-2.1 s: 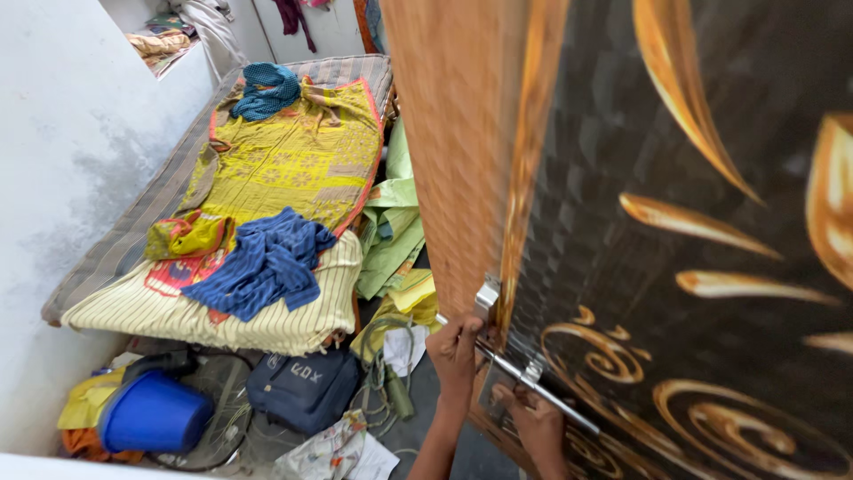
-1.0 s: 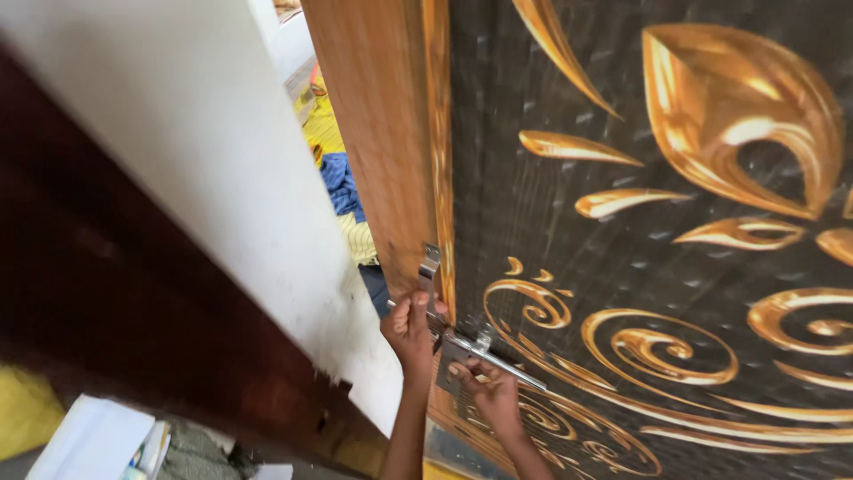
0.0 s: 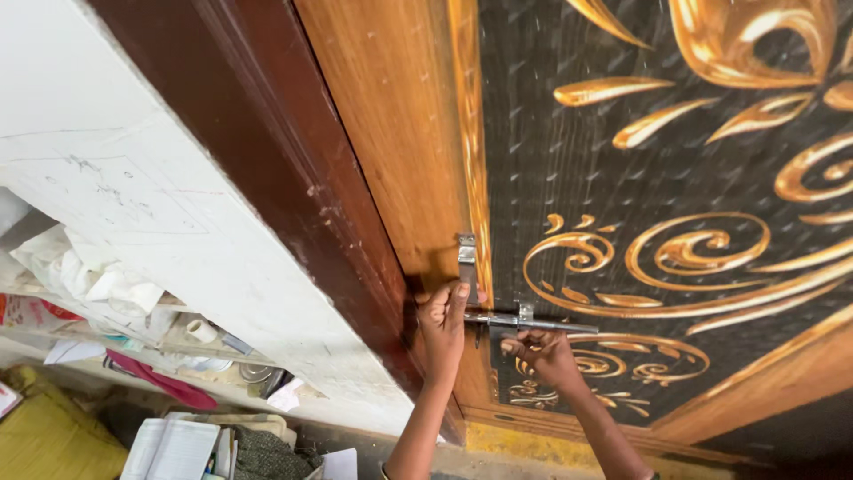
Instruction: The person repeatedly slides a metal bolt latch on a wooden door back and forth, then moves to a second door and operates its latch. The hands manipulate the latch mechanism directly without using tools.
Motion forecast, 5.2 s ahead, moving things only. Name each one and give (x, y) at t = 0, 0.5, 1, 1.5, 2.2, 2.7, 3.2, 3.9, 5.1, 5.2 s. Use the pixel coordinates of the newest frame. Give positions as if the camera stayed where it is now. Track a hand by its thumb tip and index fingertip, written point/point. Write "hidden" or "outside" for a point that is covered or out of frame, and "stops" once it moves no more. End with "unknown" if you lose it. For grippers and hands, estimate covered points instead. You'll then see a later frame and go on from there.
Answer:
wooden door with black and gold floral panel: (593, 207) (602, 219) (601, 213) (582, 198) (581, 191) (601, 178) (591, 192) (569, 207) (586, 198) (592, 196)
steel sliding bolt with slotted hasp: (504, 328) (505, 330) (507, 334) (505, 337) (494, 336) (486, 332) (481, 338) (479, 338) (475, 331) (475, 332)
left hand: (464, 286)/(477, 290) (466, 293)/(481, 295) (464, 291)/(469, 288) (468, 290)/(473, 297) (466, 298)/(469, 289) (481, 292)/(455, 308) (479, 293)/(458, 304) (478, 294)/(462, 303) (471, 288)/(462, 294) (470, 286)/(464, 289)
right hand: (507, 348)/(512, 346) (507, 349)/(511, 350) (511, 355)/(510, 357) (508, 359)/(512, 362) (497, 353)/(500, 361) (492, 346)/(486, 355) (479, 351)/(475, 361) (470, 346)/(461, 348) (470, 334)/(460, 355) (469, 331)/(461, 352)

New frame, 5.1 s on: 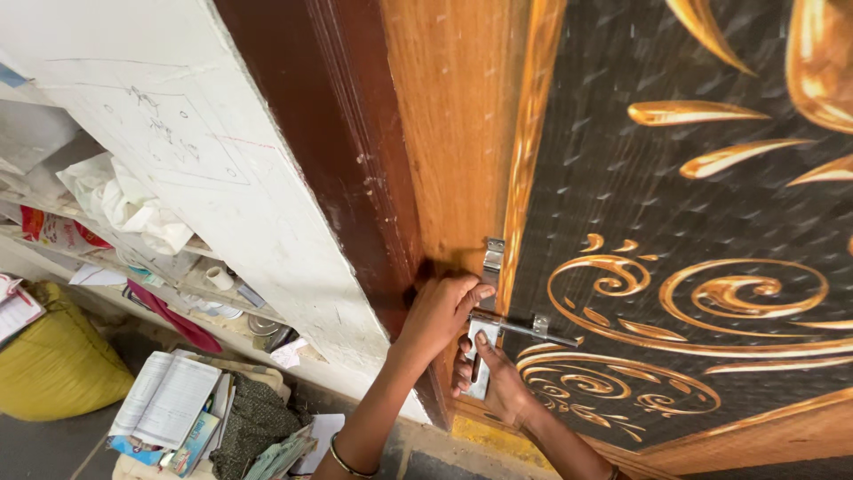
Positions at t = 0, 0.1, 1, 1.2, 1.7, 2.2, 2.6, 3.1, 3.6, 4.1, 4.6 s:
wooden door with black and gold floral panel: (626, 220) (633, 220) (624, 221) (620, 215) (623, 221) (632, 217) (622, 230) (613, 188) (603, 174) (640, 148) (706, 113)
steel sliding bolt with slotted hasp: (484, 332) (484, 333) (493, 334) (497, 334) (505, 340) (519, 336) (516, 333) (509, 337) (505, 343) (530, 305) (568, 265)
left hand: (490, 291)/(479, 295) (489, 289)/(482, 289) (489, 287)/(484, 291) (493, 285)/(482, 289) (493, 287)/(483, 292) (495, 281)/(489, 284) (491, 281)/(486, 285) (487, 283)/(478, 288) (482, 282)/(477, 290) (513, 240)/(504, 246) (564, 180)/(553, 189)
right hand: (479, 334)/(466, 353) (479, 332)/(466, 350) (487, 336)/(475, 349) (493, 340)/(480, 352) (501, 351)/(487, 360) (509, 361)/(521, 362) (506, 358)/(517, 359) (498, 368)/(513, 369) (499, 375)/(501, 369) (518, 328)/(521, 329) (551, 279)/(553, 284)

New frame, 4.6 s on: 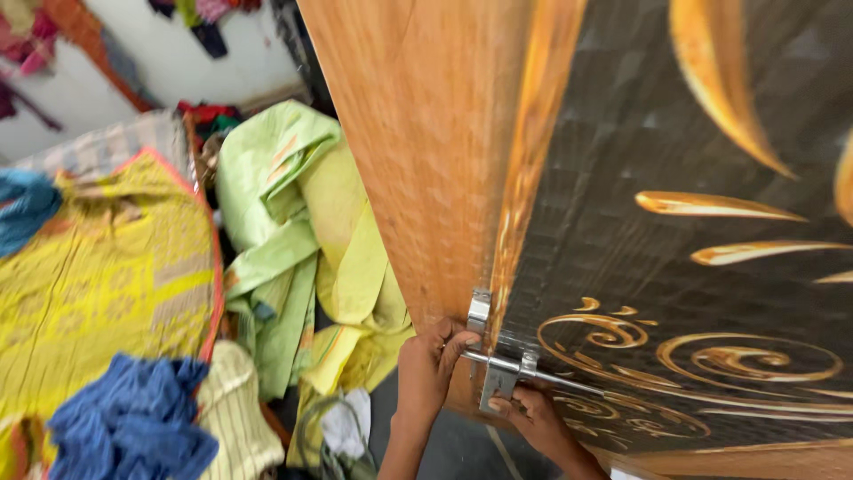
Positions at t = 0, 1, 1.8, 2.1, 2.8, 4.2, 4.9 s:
wooden door with black and gold floral panel: (606, 213) (688, 157) (747, 174) (753, 172) (777, 179) (770, 173) (728, 171)
steel sliding bolt with slotted hasp: (503, 373) (551, 284) (584, 277) (584, 295) (588, 275) (591, 262) (565, 276)
left hand: (476, 333)/(464, 340) (545, 213)/(533, 216) (577, 206)/(566, 209) (573, 209)/(568, 215) (581, 205)/(577, 208) (594, 194)/(584, 194) (558, 215)/(553, 217)
right hand: (492, 404)/(496, 402) (531, 302)/(535, 311) (563, 282)/(565, 289) (564, 298)/(564, 313) (568, 277)/(569, 280) (570, 268)/(571, 270) (546, 283)/(547, 282)

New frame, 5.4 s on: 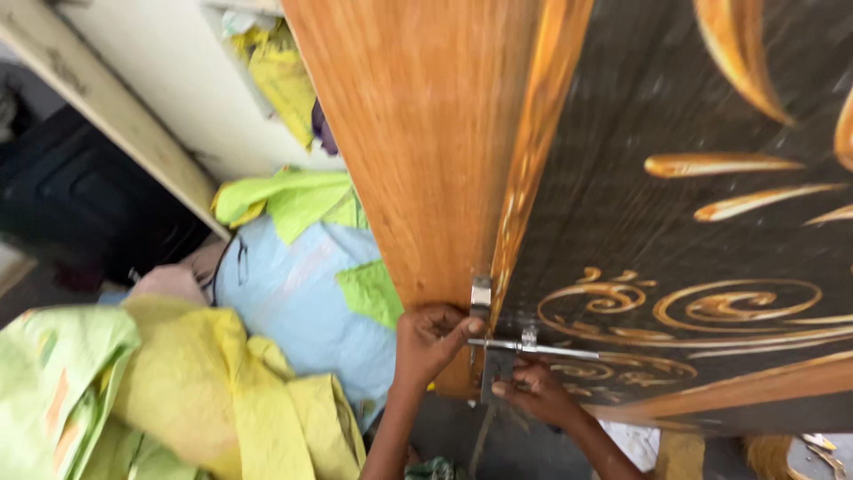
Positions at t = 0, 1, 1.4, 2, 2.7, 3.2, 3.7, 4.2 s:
wooden door with black and gold floral panel: (593, 200) (604, 287) (641, 330) (591, 414) outside outside outside outside
steel sliding bolt with slotted hasp: (501, 353) (526, 450) outside outside outside outside outside outside
left hand: (477, 318)/(465, 330) (520, 477)/outside outside outside outside outside outside outside
right hand: (496, 388)/(493, 384) outside outside outside outside outside outside outside

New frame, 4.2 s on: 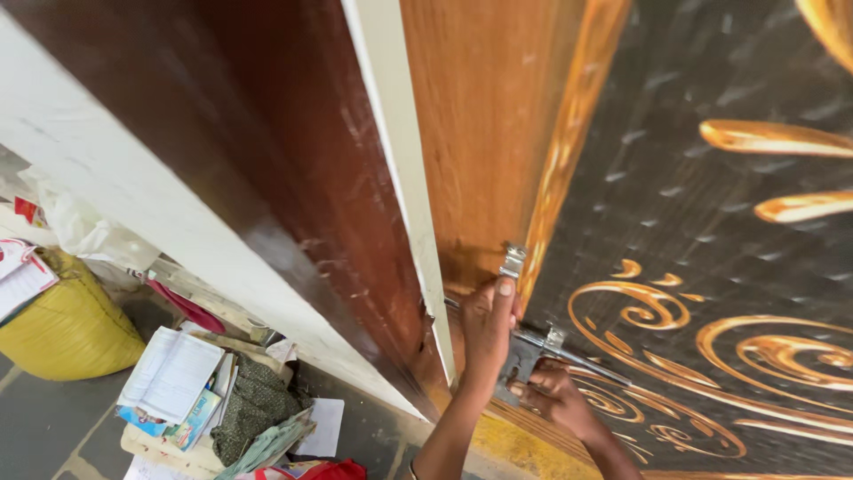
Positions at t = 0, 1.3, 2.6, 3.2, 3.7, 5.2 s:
wooden door with black and gold floral panel: (640, 227) (620, 222) (643, 222) (671, 226) (654, 215) (660, 212)
steel sliding bolt with slotted hasp: (525, 348) (507, 370) (522, 364) (503, 362) (504, 359) (520, 367)
left hand: (507, 282)/(516, 313) (502, 302)/(517, 344) (512, 302)/(506, 339) (509, 307)/(493, 341) (506, 304)/(494, 338) (499, 298)/(490, 332)
right hand: (513, 393)/(510, 387) (497, 419)/(492, 424) (488, 403)/(512, 417) (496, 383)/(474, 389) (498, 383)/(481, 386) (512, 408)/(519, 426)

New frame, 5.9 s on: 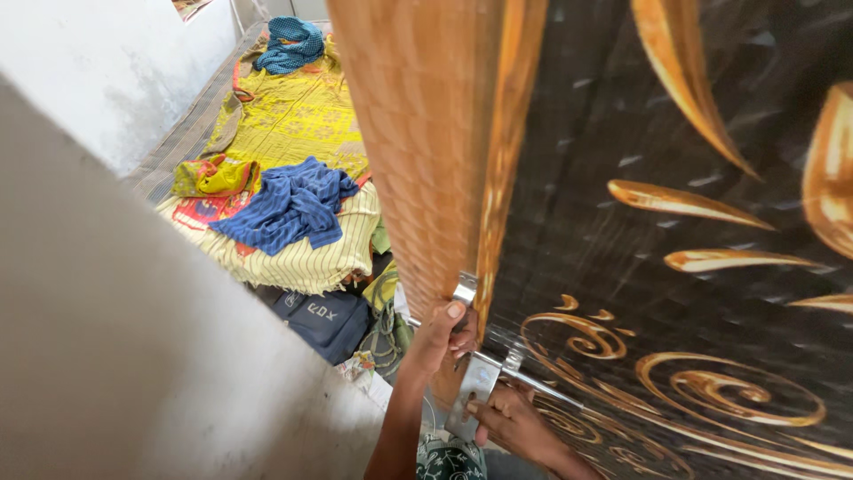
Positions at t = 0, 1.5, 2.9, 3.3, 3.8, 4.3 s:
wooden door with black and gold floral panel: (620, 227) (759, 178) outside outside outside outside
steel sliding bolt with slotted hasp: (482, 372) (586, 281) (651, 283) (662, 278) (656, 289) (659, 283)
left hand: (458, 306)/(454, 339) (607, 193)/(581, 225) (691, 192)/(660, 208) (708, 192)/(674, 207) stops
right hand: (470, 408)/(481, 434) (566, 293)/(559, 305) (627, 288)/(609, 295) (644, 287)/(641, 285) (639, 299)/(630, 298) (641, 291)/(634, 289)

